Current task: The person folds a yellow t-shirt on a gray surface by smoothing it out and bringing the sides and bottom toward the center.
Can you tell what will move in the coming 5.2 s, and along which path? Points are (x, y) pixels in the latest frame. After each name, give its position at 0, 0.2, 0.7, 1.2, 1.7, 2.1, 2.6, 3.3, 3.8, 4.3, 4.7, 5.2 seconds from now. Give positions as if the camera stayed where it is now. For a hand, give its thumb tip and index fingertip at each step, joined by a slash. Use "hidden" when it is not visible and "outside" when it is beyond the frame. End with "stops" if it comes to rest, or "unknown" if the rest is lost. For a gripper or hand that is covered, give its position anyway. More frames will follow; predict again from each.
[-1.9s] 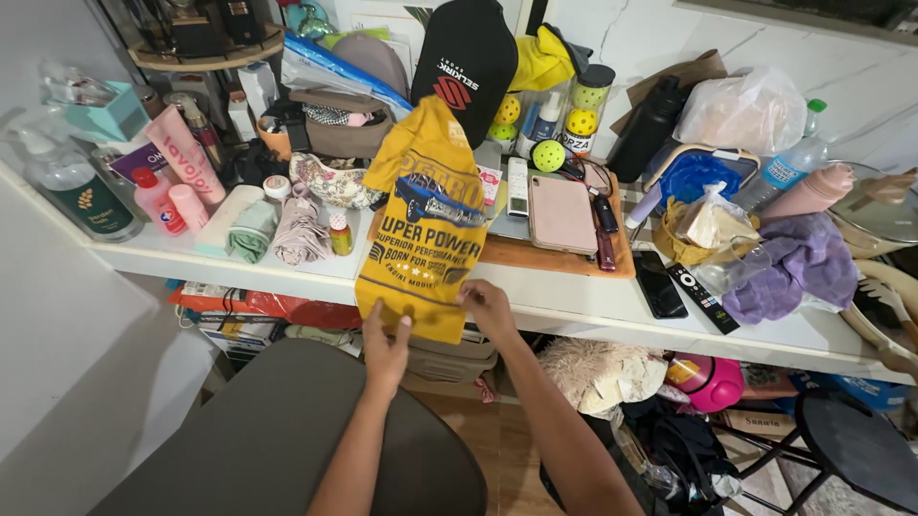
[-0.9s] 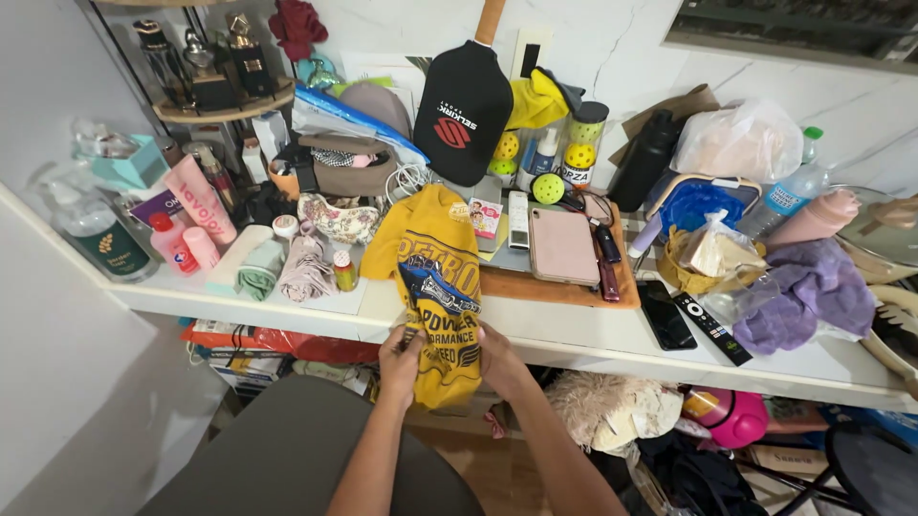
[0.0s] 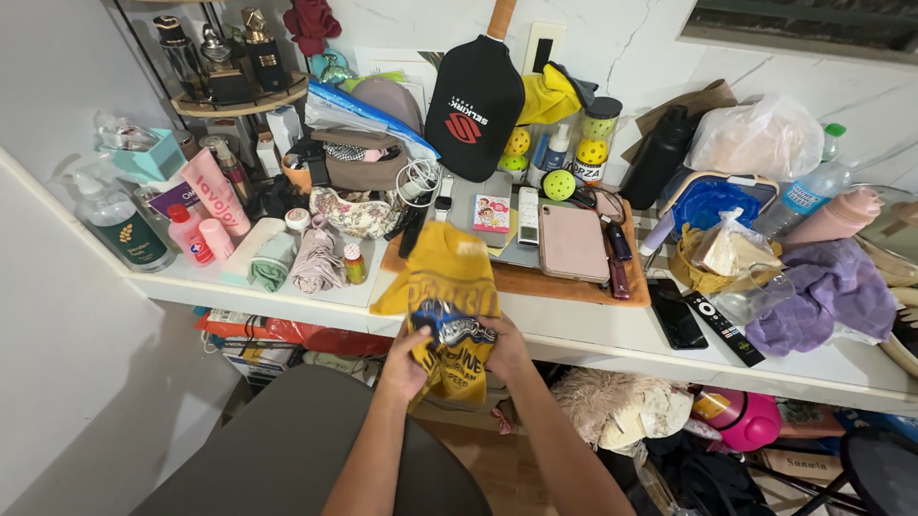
yellow t-shirt with blue car print: (448, 312) (445, 321) (416, 355) (289, 456) outside outside outside outside outside outside outside (186, 500)
left hand: (427, 330)/(429, 305) (434, 330)/(432, 318) (390, 364)/(394, 332) (192, 498)/(230, 444) outside outside outside outside outside outside outside outside
right hand: (482, 318)/(471, 303) (490, 323)/(469, 311) (440, 347)/(422, 329) (339, 365)/(297, 399) outside (279, 430)/(268, 400) (280, 393)/(261, 363) (322, 394)/(298, 397) (327, 430)/(309, 419) (336, 386)/(314, 376) (329, 458)/(319, 438) (272, 373)/(264, 369)

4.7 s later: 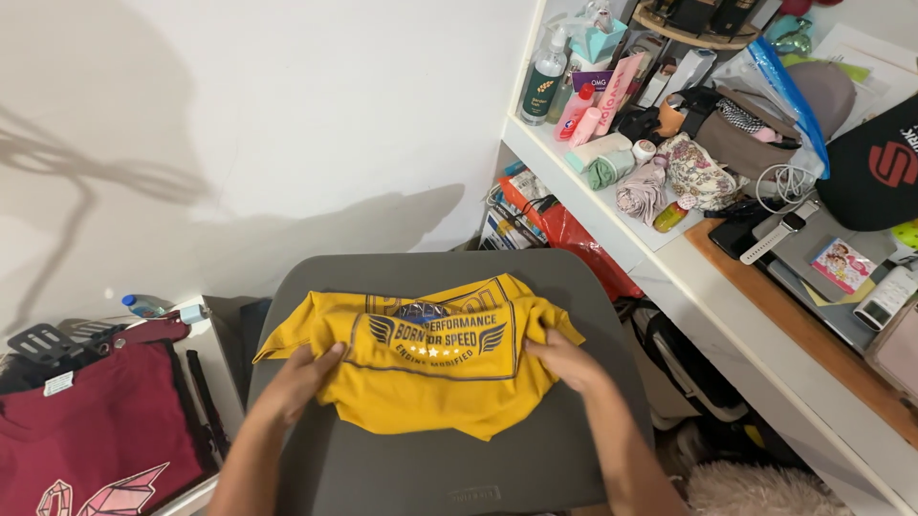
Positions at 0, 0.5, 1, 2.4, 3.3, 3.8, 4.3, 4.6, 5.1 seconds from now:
yellow t-shirt with blue car print: (432, 353) (441, 277) (440, 314) (443, 307) (438, 299) (436, 309) (436, 336) stops
left hand: (342, 343)/(349, 343) (348, 242)/(356, 246) (310, 368)/(311, 330) (312, 304)/(321, 311) (312, 285)/(306, 295) (312, 332)/(294, 339) (302, 388)/(283, 402) (315, 391)/(299, 371) (454, 355)/(447, 317)
right hand: (525, 336)/(521, 319) (536, 249)/(528, 244) (580, 345)/(570, 321) (573, 308)/(567, 315) (564, 287)/(572, 297) (570, 322)/(580, 315) (581, 368)/(594, 358) (587, 380)/(601, 371) (492, 361)/(502, 329)

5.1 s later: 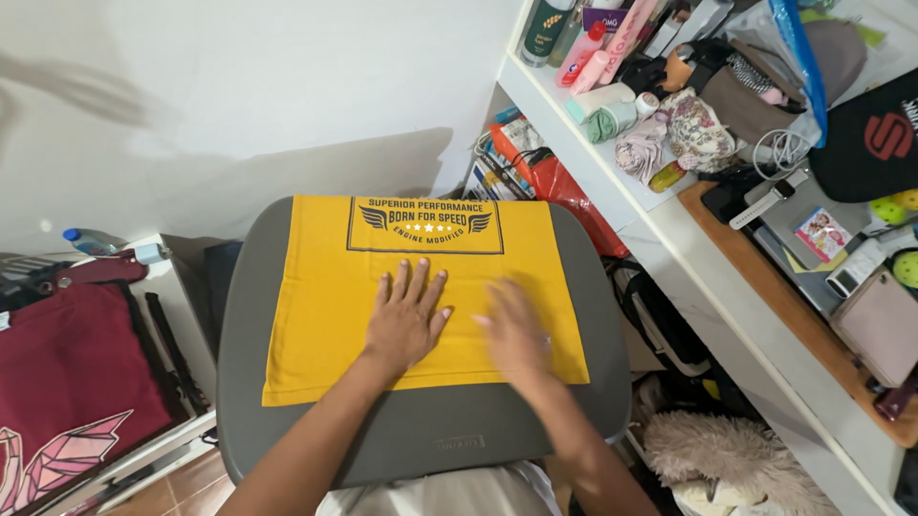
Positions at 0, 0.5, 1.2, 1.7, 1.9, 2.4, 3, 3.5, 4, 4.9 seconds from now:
yellow t-shirt with blue car print: (427, 297) (424, 297) (428, 326) (426, 327) (427, 331) (429, 343) stops
left hand: (444, 313)/(437, 274) (375, 313)/(365, 273) (352, 374)/(321, 329) (428, 324)/(417, 282) (369, 311)/(349, 270) (342, 360)/(314, 317) (440, 341)/(428, 300) (348, 321)/(322, 281) (369, 362)/(343, 316) (353, 329)/(325, 288)
right hand: (482, 320)/(494, 289) (467, 313)/(487, 270) (519, 374)/(543, 328) (439, 321)/(445, 280) (482, 314)/(495, 272) (520, 355)/(538, 314) (448, 336)/(451, 295) (515, 314)/(531, 276) (518, 357)/(536, 313) (515, 324)/(529, 283)

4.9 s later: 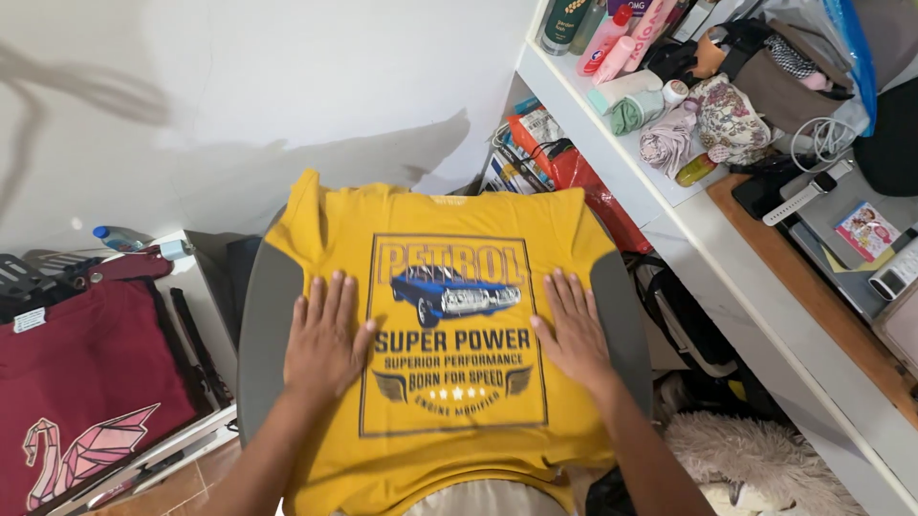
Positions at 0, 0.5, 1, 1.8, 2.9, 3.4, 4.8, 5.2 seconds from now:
yellow t-shirt with blue car print: (449, 337) (450, 348) (448, 353) (452, 374) (452, 377) (445, 377) (444, 367) (439, 360)
left hand: (373, 320)/(346, 279) (415, 373)/(395, 322) (427, 340)/(415, 290) (424, 366)/(406, 316) (356, 299)/(343, 262) (271, 316)/(245, 296) (404, 314)/(392, 269) (478, 332)/(479, 287)
right hand: (536, 318)/(551, 277) (523, 355)/(539, 307) (491, 327)/(496, 281) (494, 356)/(504, 308) (373, 349)/(363, 305) (364, 310)/(366, 257) (470, 329)/(469, 285) (496, 312)/(499, 272)

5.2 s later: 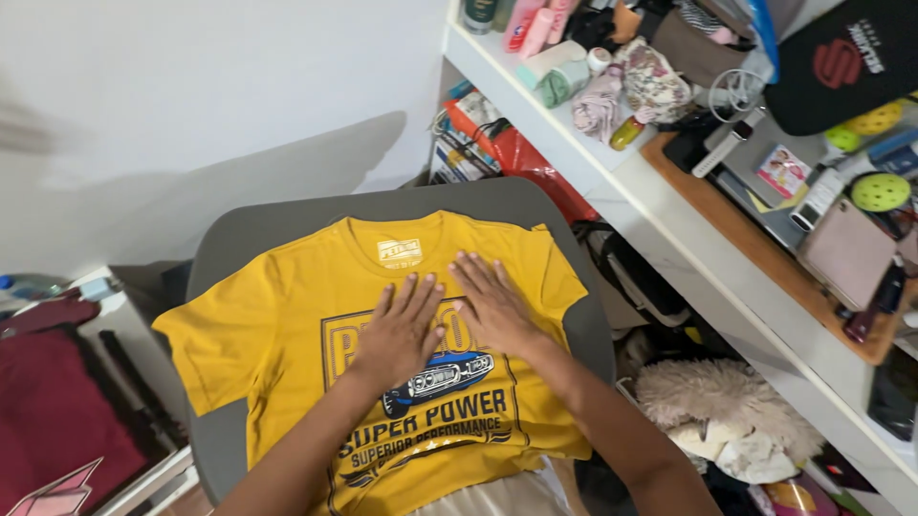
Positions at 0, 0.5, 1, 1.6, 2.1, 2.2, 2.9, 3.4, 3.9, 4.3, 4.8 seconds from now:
left hand: (441, 327)/(436, 283) (487, 268)/(485, 237) (483, 265)/(474, 224) (480, 267)/(469, 224) (435, 248)/(428, 210) (416, 243)/(406, 204) (443, 302)/(440, 259) (388, 307)/(367, 262) (338, 299)/(316, 260) (318, 297)/(292, 264) (262, 339)/(243, 302)
right hand: (457, 304)/(454, 264) (509, 230)/(513, 205) (515, 230)/(519, 225) (515, 240)/(514, 222) (507, 256)/(521, 222) (518, 253)/(532, 221) (488, 290)/(500, 248) (421, 334)/(410, 291) (353, 317)/(338, 278) (332, 283)/(319, 245) (316, 303)/(301, 272)

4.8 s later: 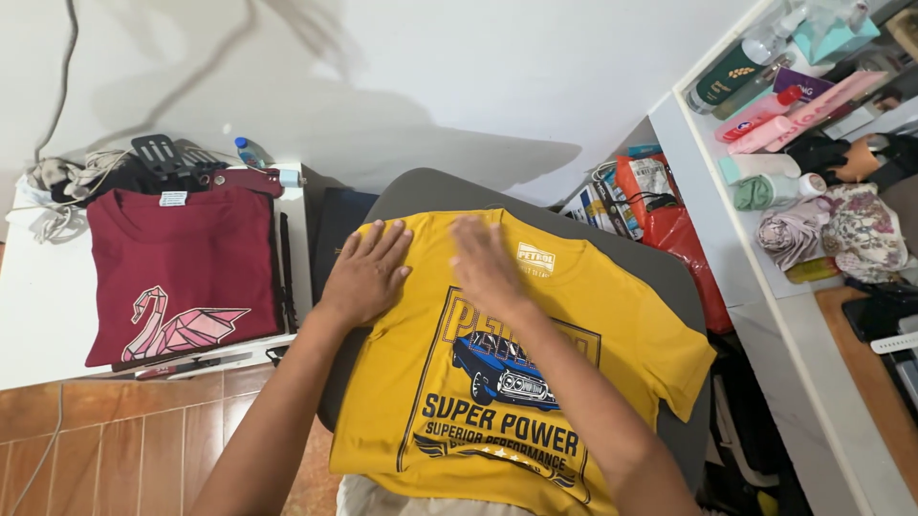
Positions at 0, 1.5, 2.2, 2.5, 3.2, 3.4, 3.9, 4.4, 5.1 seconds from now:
yellow t-shirt with blue car print: (506, 365) (505, 353) (509, 351) (509, 347) (516, 331) stops
left hand: (405, 269)/(404, 231) (489, 274)/(480, 228) (517, 323)/(522, 279) (450, 307)/(442, 259) (538, 298)/(540, 255) (476, 290)/(473, 246) (461, 245)/(450, 202) (514, 295)/(515, 253) (487, 261)/(487, 218)
right hand: (456, 262)/(455, 229) (556, 280)/(573, 243) (537, 318)/(551, 281) (609, 343)/(634, 309) (536, 299)/(546, 258) (568, 322)/(586, 284) (621, 295)/(644, 265) (548, 300)/(563, 264) (598, 290)/(624, 259)

